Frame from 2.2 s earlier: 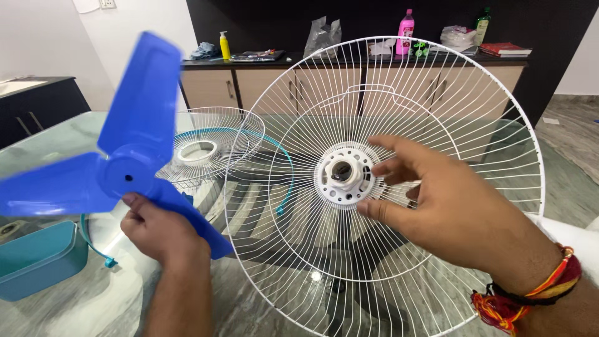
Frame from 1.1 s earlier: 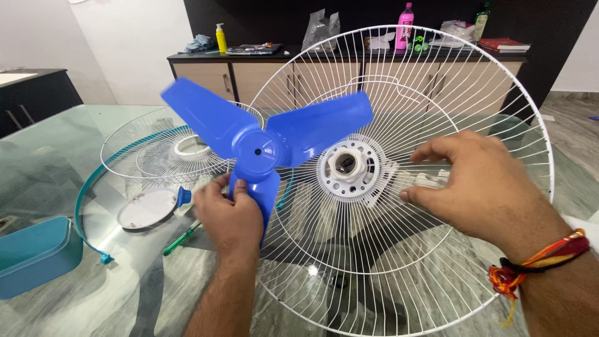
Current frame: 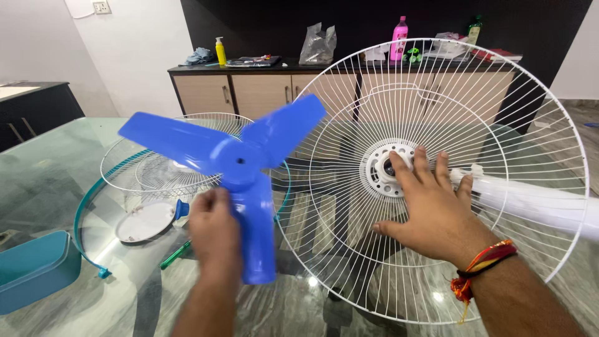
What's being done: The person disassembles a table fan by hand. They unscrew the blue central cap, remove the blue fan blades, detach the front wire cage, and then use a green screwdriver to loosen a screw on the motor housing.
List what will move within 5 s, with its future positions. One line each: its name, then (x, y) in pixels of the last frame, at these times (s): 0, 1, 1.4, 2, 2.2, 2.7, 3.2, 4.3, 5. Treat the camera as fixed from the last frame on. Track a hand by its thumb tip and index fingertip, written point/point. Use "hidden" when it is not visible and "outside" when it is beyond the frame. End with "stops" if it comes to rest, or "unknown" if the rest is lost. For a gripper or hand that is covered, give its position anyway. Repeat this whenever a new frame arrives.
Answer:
blue three-blade fan propeller: (241, 161) (199, 156) (204, 155) stops
white rear wire fan guard: (395, 168) (398, 170) (397, 169) (398, 169) (371, 176) (362, 176) (366, 178) (363, 181) (362, 181)
white plastic ring nut: (389, 167) (389, 167) (389, 167) (396, 166) (373, 174) (365, 175) (367, 168) stops
white table fan body with motor and base: (524, 199) (513, 197) (514, 196) (528, 196) (505, 193) (497, 191) stops
left hand: (220, 192)/(224, 192) (186, 158)/(175, 146) (274, 193)/(259, 188) (299, 233)/(288, 192) (271, 228)/(270, 210) (226, 191)/(236, 183) (260, 215)/(275, 176) (252, 215)/(272, 176) (249, 210)/(270, 174)
right hand: (376, 225)/(395, 155) (380, 230)/(399, 159) (374, 213)/(395, 156) (378, 192)/(411, 158) (352, 203)/(379, 167) (345, 209)/(377, 166) (345, 193)/(373, 167) (350, 204)/(346, 167) (347, 192)/(366, 157)

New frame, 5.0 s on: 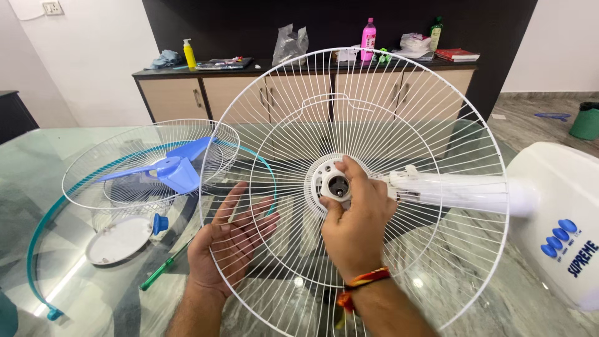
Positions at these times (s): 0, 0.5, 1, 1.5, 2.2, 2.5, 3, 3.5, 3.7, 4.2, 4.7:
right hand: (324, 199)/(341, 162) (348, 202)/(322, 169) (324, 200)/(344, 168) (318, 203)/(340, 170) (324, 206)/(339, 166) (349, 211)/(319, 179) (333, 207)/(336, 168) (331, 212)/(349, 168) (332, 209)/(332, 160) (335, 209)/(346, 170) (325, 212)/(330, 163)

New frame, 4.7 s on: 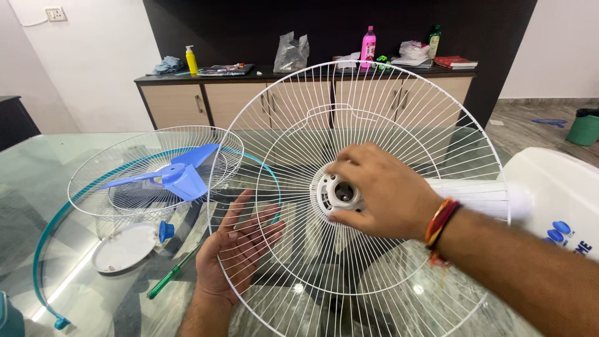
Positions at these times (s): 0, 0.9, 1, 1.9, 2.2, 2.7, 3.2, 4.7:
right hand: (325, 216)/(330, 169) (338, 212)/(337, 180) (352, 213)/(320, 196) (341, 216)/(337, 183) (338, 214)/(344, 175) (346, 213)/(339, 183) (352, 210)/(308, 184) (338, 214)/(348, 185)

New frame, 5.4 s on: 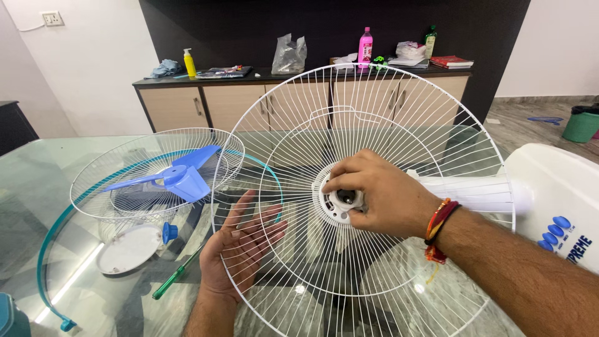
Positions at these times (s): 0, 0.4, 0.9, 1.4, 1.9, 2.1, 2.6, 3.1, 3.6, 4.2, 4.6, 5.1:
right hand: (349, 221)/(329, 193) (337, 209)/(350, 183) (354, 212)/(331, 191) (340, 211)/(341, 180) (334, 208)/(349, 183) (348, 216)/(326, 189) (351, 212)/(329, 189) (338, 214)/(331, 175) (347, 219)/(315, 195) (325, 215)/(319, 177) (339, 214)/(329, 183) (322, 211)/(322, 202)

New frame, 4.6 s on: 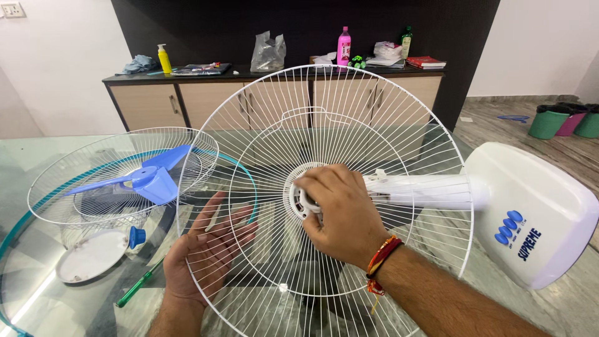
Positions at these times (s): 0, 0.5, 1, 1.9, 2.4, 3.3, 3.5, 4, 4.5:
white rear wire fan guard: (315, 193) (316, 193) (312, 193) (314, 185) (309, 208) stops
white plastic ring nut: (312, 198) (310, 194) (351, 204) (324, 247) (294, 273) (131, 252) (131, 259) (161, 239) (161, 239)
left hand: (202, 236)/(224, 195) (204, 236)/(224, 196) (201, 235)/(221, 194) (205, 222)/(201, 215) (202, 236)/(189, 217) (122, 252)/(109, 258) (127, 260)/(98, 278) (161, 262)/(136, 266) (173, 253)/(167, 244)
right hand: (313, 214)/(302, 183) (295, 211)/(296, 202) (335, 214)/(342, 184) (312, 258)/(316, 229) (274, 296)/(287, 257) (290, 275)/(297, 242) (294, 274)/(297, 240) (300, 273)/(302, 252) (367, 210)/(374, 198)

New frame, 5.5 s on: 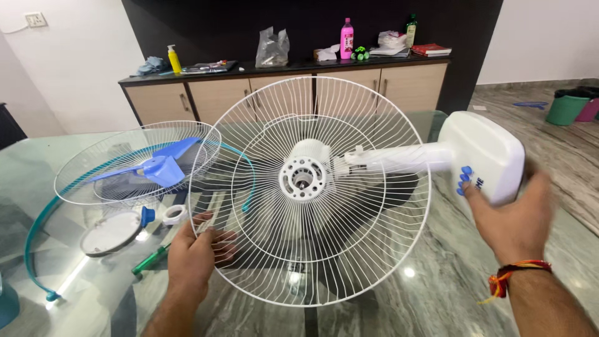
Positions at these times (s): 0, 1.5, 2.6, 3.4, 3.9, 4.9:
white rear wire fan guard: (304, 179) (181, 137) (140, 159) stops
white table fan body with motor and base: (406, 158) (382, 154) (382, 154) (382, 154) (389, 153) (388, 162)
green screwdriver: hidden hidden (161, 253) (281, 226) (274, 229) (312, 221)
left hand: (211, 228)/(214, 213) (146, 210)/(124, 216) (160, 221)/(152, 224) (272, 206)/(271, 210) (263, 208)/(265, 208) (298, 209)/(296, 212)
right hand: (468, 188)/(520, 168) (402, 209)/(423, 183) (355, 234)/(364, 212) (349, 227)/(355, 224) (294, 188)/(298, 206) (309, 233)/(311, 215)

